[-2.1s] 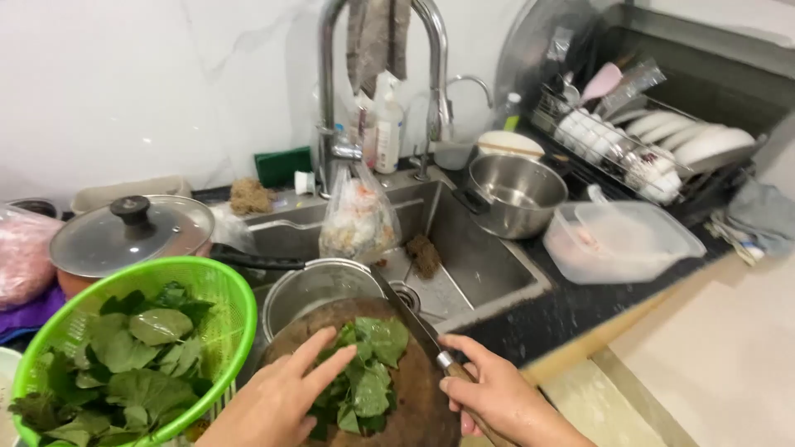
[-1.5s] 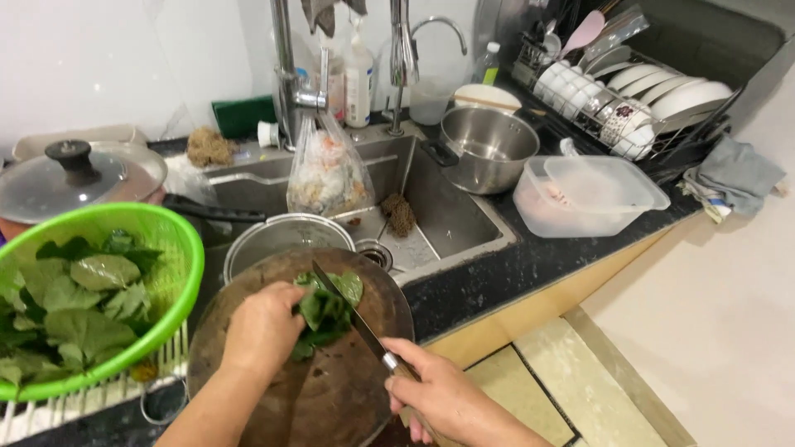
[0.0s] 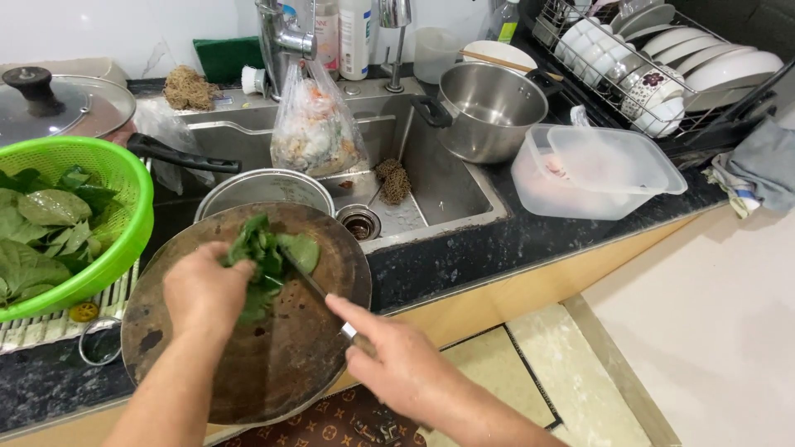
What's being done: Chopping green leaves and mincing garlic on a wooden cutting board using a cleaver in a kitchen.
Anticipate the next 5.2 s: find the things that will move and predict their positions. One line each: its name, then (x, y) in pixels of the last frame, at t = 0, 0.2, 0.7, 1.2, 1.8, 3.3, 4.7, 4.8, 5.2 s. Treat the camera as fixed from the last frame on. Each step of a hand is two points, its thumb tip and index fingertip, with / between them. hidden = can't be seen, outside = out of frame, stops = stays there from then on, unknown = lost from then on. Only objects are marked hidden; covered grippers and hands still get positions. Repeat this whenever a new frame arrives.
wooden-handled kitchen knife: (328, 304) (324, 321) (306, 274) (335, 313) (301, 304) (326, 319) (332, 333) (343, 323) (302, 304)
left hand: (250, 265)/(232, 250) (223, 277)/(230, 260) (249, 273)/(237, 263) (231, 260)/(236, 253) (235, 280)/(243, 285) (244, 262)/(242, 239) (243, 276)/(250, 262) (246, 282)/(255, 268) (252, 272)/(251, 265)
right hand: (350, 353)/(330, 294) (343, 361)/(328, 302) (341, 306)/(314, 265) (366, 358)/(345, 300) (344, 356)/(316, 309) (353, 360)/(335, 310) (357, 368)/(347, 321) (367, 362)/(357, 310) (342, 364)/(314, 310)

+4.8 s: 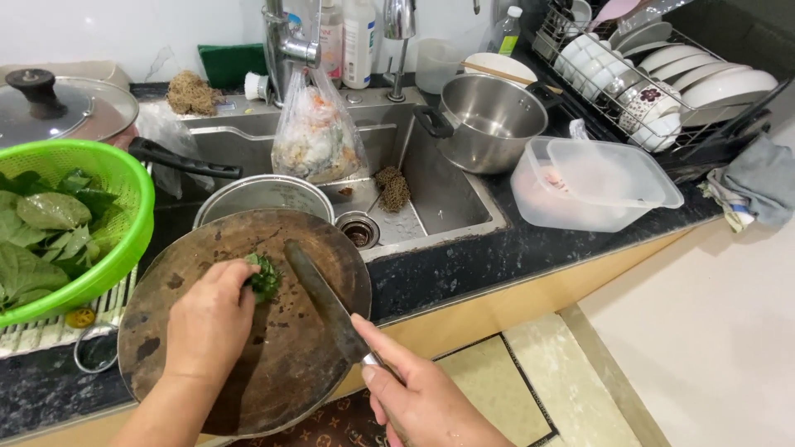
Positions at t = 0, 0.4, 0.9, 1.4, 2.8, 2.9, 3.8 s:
wooden-handled kitchen knife: (344, 330) (303, 311) (297, 304) (290, 306) (289, 304) (285, 298) (288, 306)
left hand: (247, 288)/(255, 273) (252, 277)/(252, 271) (257, 272)/(256, 275) (247, 282)/(247, 282) (251, 282)/(255, 277) (255, 281)/(255, 276) (249, 286)/(251, 284)
right hand: (369, 370)/(358, 318) (343, 372)/(315, 317) (334, 366)/(310, 313) (332, 377)/(303, 319) (336, 362)/(305, 308) (327, 355)/(297, 304) (332, 364)/(304, 313)

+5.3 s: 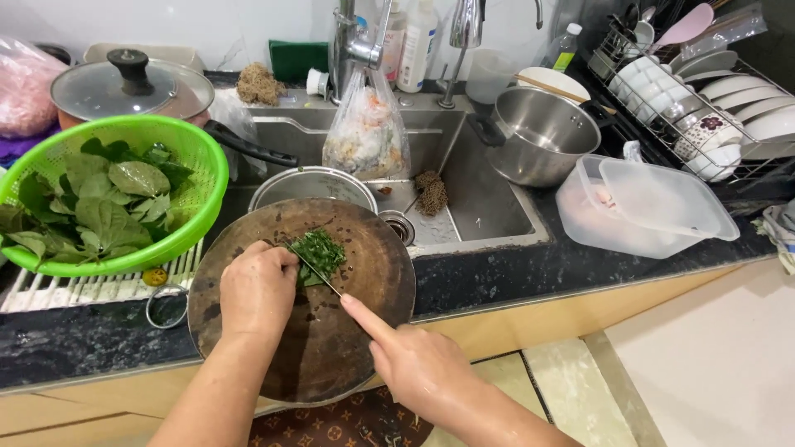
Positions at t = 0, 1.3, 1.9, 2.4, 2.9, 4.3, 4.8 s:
wooden-handled kitchen knife: (332, 287) (349, 281) (339, 278) (335, 289) (328, 281) (341, 281) (374, 272)
left hand: (288, 266)/(295, 262) (301, 264)/(306, 259) (293, 263)/(299, 262) (287, 268)/(293, 261) (310, 279)/(296, 264) (290, 266)/(297, 267) (287, 249)/(280, 248)
right hand: (376, 348)/(346, 297) (379, 340)/(359, 287) (373, 341)/(349, 283) (373, 350)/(346, 293) (365, 338)/(340, 287) (378, 333)/(349, 284) (397, 315)/(377, 265)

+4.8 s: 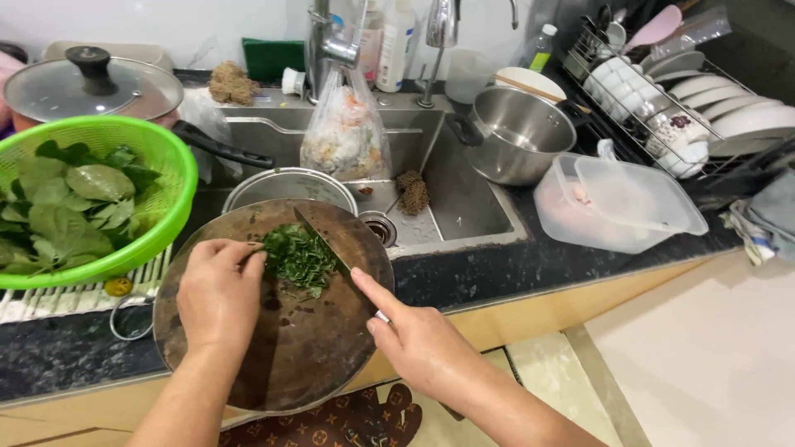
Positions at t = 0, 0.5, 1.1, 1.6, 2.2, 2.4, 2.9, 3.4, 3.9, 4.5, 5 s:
wooden-handled kitchen knife: (350, 276) (348, 297) (333, 302) (314, 284) (350, 273) (334, 282) (316, 285) (340, 284) (322, 286) (306, 300) (298, 301)
left hand: (261, 253)/(254, 252) (287, 262)/(287, 269) (269, 264)/(267, 264) (278, 283)/(272, 260) (267, 267)/(234, 224) (264, 255)/(259, 261) (262, 268)/(257, 276) (251, 244)/(233, 235) (282, 298)/(267, 261) (267, 278)/(255, 281) (267, 290)/(251, 282)
right hand: (374, 319)/(354, 269) (369, 331)/(352, 280) (354, 337)/(333, 290) (345, 334)/(321, 286) (374, 304)/(352, 258) (354, 313)/(334, 266) (352, 336)/(321, 287) (363, 315)/(340, 267) (353, 332)/(326, 285) (342, 349)/(314, 301) (333, 350)/(307, 301)

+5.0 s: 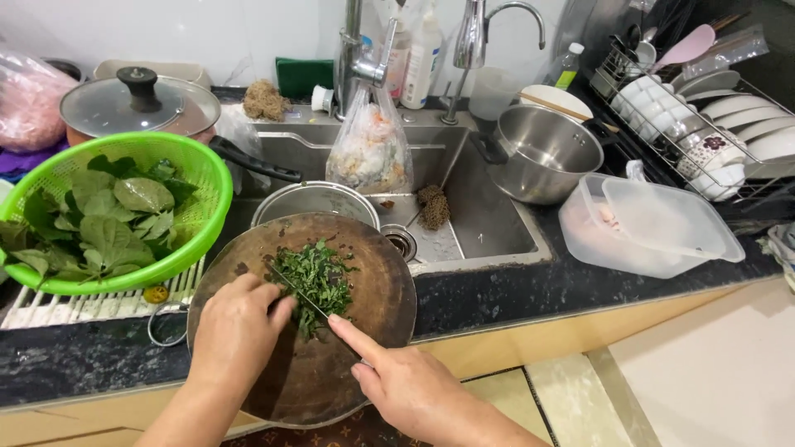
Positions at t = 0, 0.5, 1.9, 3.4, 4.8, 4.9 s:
wooden-handled kitchen knife: (323, 314) (362, 300) (343, 289) (349, 321) outside outside
bunch of green leaves: (312, 282) (319, 284) (313, 286) (308, 275) outside outside
left hand: (292, 301)/(277, 292) (308, 269)/(298, 257) (281, 291)/(275, 283) (311, 295)/(303, 259) outside outside
right hand: (357, 364)/(332, 314) (381, 340)/(363, 293) (374, 342)/(350, 292) (359, 369)/(352, 305) outside outside

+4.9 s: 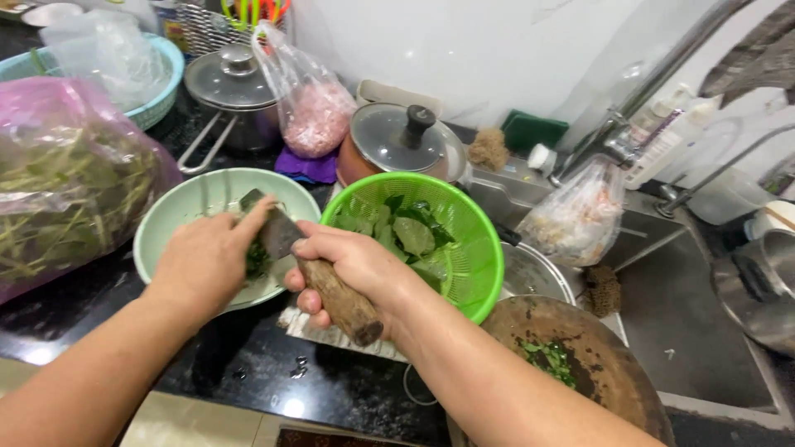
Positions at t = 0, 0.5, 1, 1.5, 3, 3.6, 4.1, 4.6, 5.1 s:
wooden-handled kitchen knife: (289, 243) (296, 236) (303, 242) (270, 249) (609, 413) (610, 391) (614, 439) outside outside
left hand: (234, 240)/(267, 200) (227, 223)/(226, 205) (211, 216)/(236, 190) (168, 165)/(226, 204) (456, 344)/(451, 320) (482, 364)/(477, 337) (495, 364)/(503, 341) (588, 425)/(529, 362) (515, 353)/(485, 323)
right hand: (300, 251)/(303, 228) (334, 303)/(296, 256) (354, 301)/(324, 268) (326, 323)/(295, 290) outside/(629, 422) outside/(632, 407) outside outside outside

